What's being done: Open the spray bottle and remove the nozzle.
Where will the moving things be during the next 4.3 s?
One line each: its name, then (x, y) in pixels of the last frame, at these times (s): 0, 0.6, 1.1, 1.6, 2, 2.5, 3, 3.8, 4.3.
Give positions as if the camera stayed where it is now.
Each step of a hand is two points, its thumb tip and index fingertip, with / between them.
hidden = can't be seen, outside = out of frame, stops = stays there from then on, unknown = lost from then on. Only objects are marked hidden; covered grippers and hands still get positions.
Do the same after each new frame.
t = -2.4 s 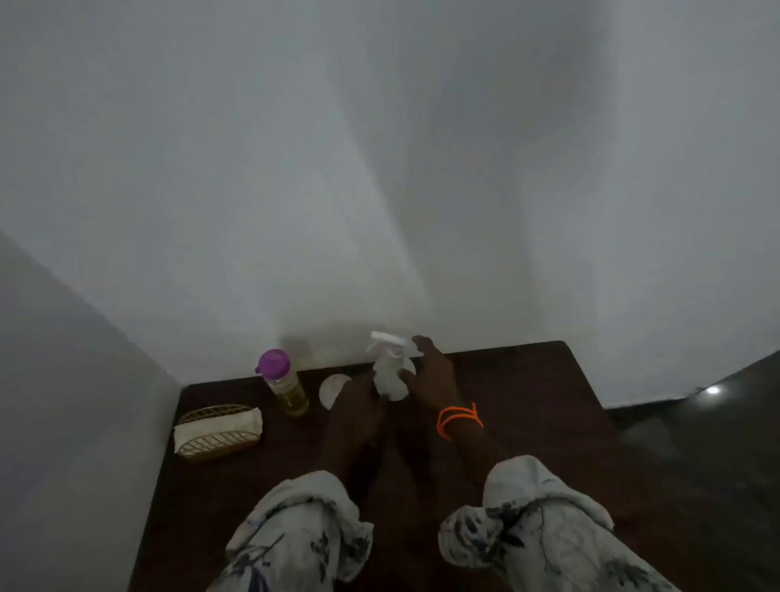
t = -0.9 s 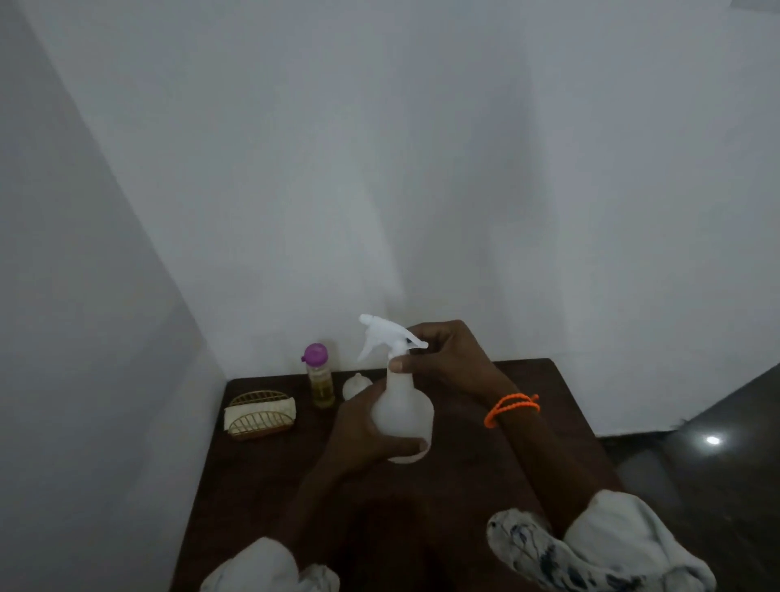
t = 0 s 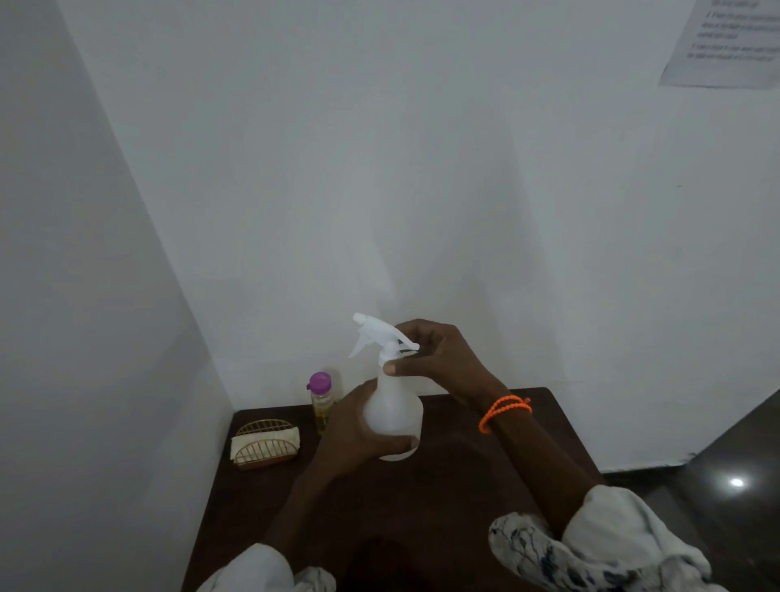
white translucent spray bottle: (394, 415) (397, 414) (399, 413) (399, 416) (395, 412) (390, 412) (371, 423) (356, 432) (366, 477)
white trigger spray nozzle with tube: (385, 336) (393, 335) (394, 335) (392, 339) (394, 324) (400, 295) (414, 267) (432, 277) (414, 392)
left hand: (414, 439)/(387, 383) (416, 440)/(390, 381) (418, 441)/(392, 381) (418, 443)/(391, 383) (415, 443)/(388, 380) (411, 443)/(381, 384) (396, 454)/(370, 404) (375, 464)/(343, 417) (381, 488)/(360, 474)
right hand: (388, 367)/(389, 339) (396, 367)/(389, 333) (393, 368)/(393, 329) (408, 368)/(393, 330) (401, 355)/(396, 330) (401, 326)/(405, 305) (409, 297)/(414, 274) (426, 303)/(433, 283) (411, 410)/(418, 400)

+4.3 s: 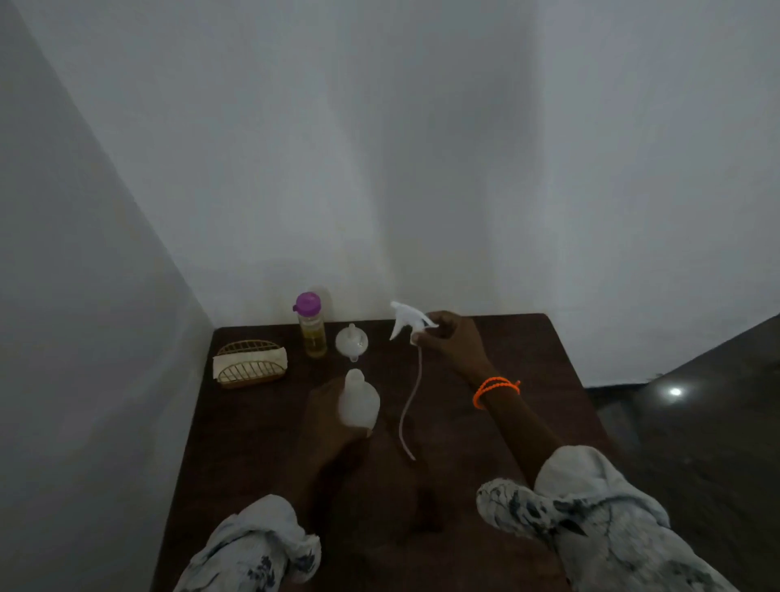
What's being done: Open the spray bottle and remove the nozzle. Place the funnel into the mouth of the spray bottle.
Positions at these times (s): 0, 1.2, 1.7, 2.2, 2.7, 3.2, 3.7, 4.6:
white translucent spray bottle: (358, 403) (371, 430) stops
white trigger spray nozzle with tube: (413, 320) (406, 401) stops
small white funnel: (351, 341) (351, 341) (351, 341) (351, 341) (352, 347) (376, 334) (382, 332) (374, 395)
left hand: (375, 415)/(352, 399) (323, 444)/(332, 404) unknown
right hand: (412, 340)/(419, 330) (416, 392)/(421, 390) (380, 343)/(373, 340) (368, 345)/(364, 342) (363, 348)/(368, 348) (406, 316)/(403, 318) (396, 328)/(402, 333) (388, 407)/(396, 410)

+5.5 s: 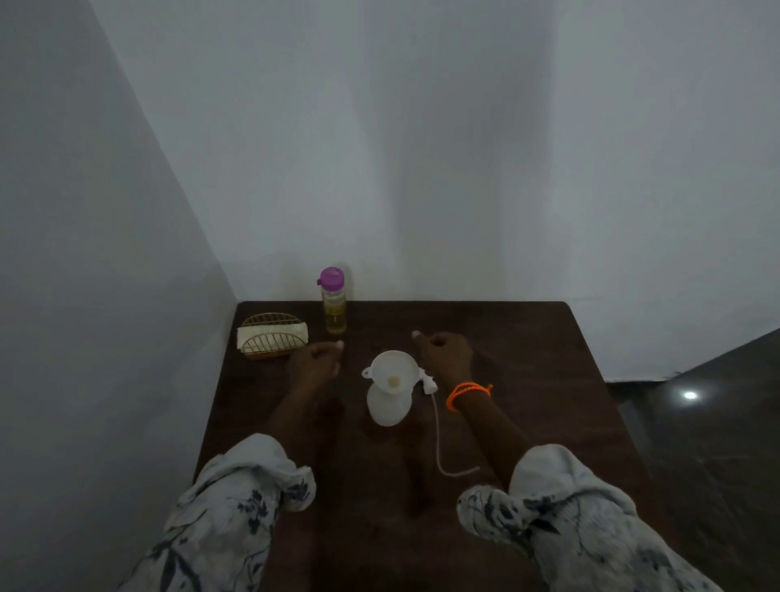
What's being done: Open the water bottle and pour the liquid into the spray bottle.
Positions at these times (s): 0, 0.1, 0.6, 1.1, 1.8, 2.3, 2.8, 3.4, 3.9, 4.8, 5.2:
clear water bottle of yellow liquid: (334, 309) (334, 309) (335, 307) (349, 300) (414, 258) (426, 281) (434, 287) (439, 300) (438, 310) (433, 320) (433, 324)
purple bottle cap: (331, 278) (331, 278) (331, 277) (342, 261) (415, 178) (438, 193) (432, 206) (436, 229) (431, 247) (421, 259) (417, 264)
left hand: (340, 343)/(338, 346) (336, 332)/(331, 333) (347, 301)/(322, 283) (360, 284)/(346, 272) (399, 167)/(416, 158) (450, 193)/(452, 177) (450, 217)/(440, 185) (443, 236)/(446, 205) (435, 255)/(435, 227) (420, 274)/(425, 240) (423, 284)/(425, 246)
right hand: (415, 333)/(420, 355) (400, 325)/(405, 340) (358, 317)/(364, 310) (360, 306)/(368, 283) (417, 251)/(407, 229) (432, 269)/(415, 252) (433, 281)/(426, 255) (434, 298)/(433, 274) (432, 311)/(432, 285) (427, 324)/(427, 296) (425, 329)/(425, 300)

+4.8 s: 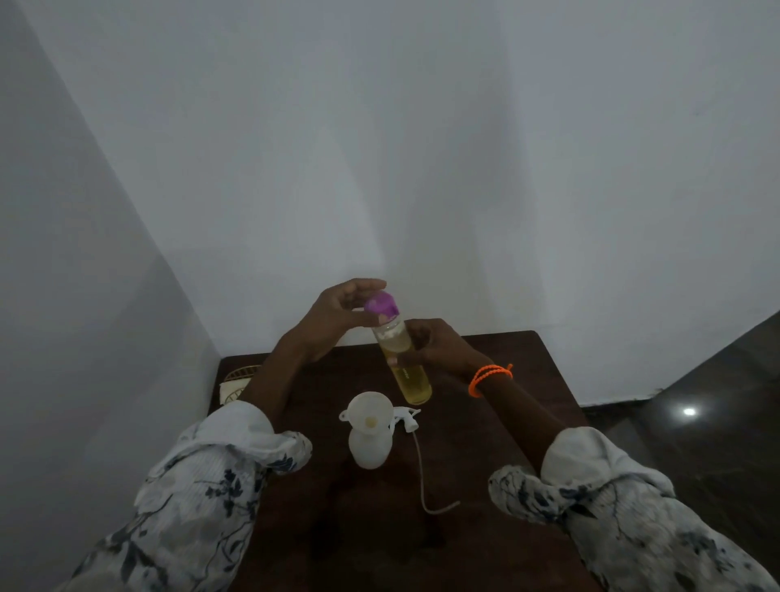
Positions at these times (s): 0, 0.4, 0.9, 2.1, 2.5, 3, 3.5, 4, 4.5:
clear water bottle of yellow liquid: (402, 359) (403, 362) (411, 363) (422, 393) (422, 394) (425, 392) stops
purple bottle cap: (381, 305) (378, 310) (335, 320) (324, 435) (324, 440) hidden hidden hidden hidden
left hand: (381, 318)/(383, 288) (384, 327)/(384, 293) (335, 302)/(348, 304) (346, 410)/(340, 414) (350, 418)/(347, 419) stops
right hand: (392, 363)/(392, 337) (392, 367)/(391, 341) (405, 382)/(404, 350) (411, 406)/(410, 379) (414, 408)/(411, 375) (420, 413)/(410, 378) (426, 410)/(413, 377) (430, 413)/(415, 376) (425, 407)/(414, 374)

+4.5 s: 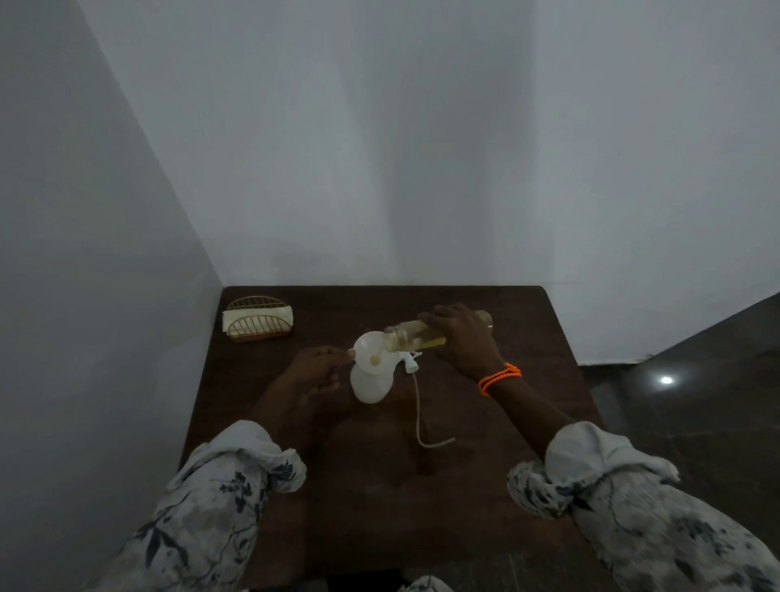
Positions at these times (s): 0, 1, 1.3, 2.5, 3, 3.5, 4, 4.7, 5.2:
clear water bottle of yellow liquid: (438, 330) (438, 325) (438, 323) (441, 318) stops
right hand: (431, 349)/(423, 316) (437, 348)/(424, 313) (438, 346)/(425, 311) (439, 340)/(427, 307) (444, 339)/(429, 306) stops

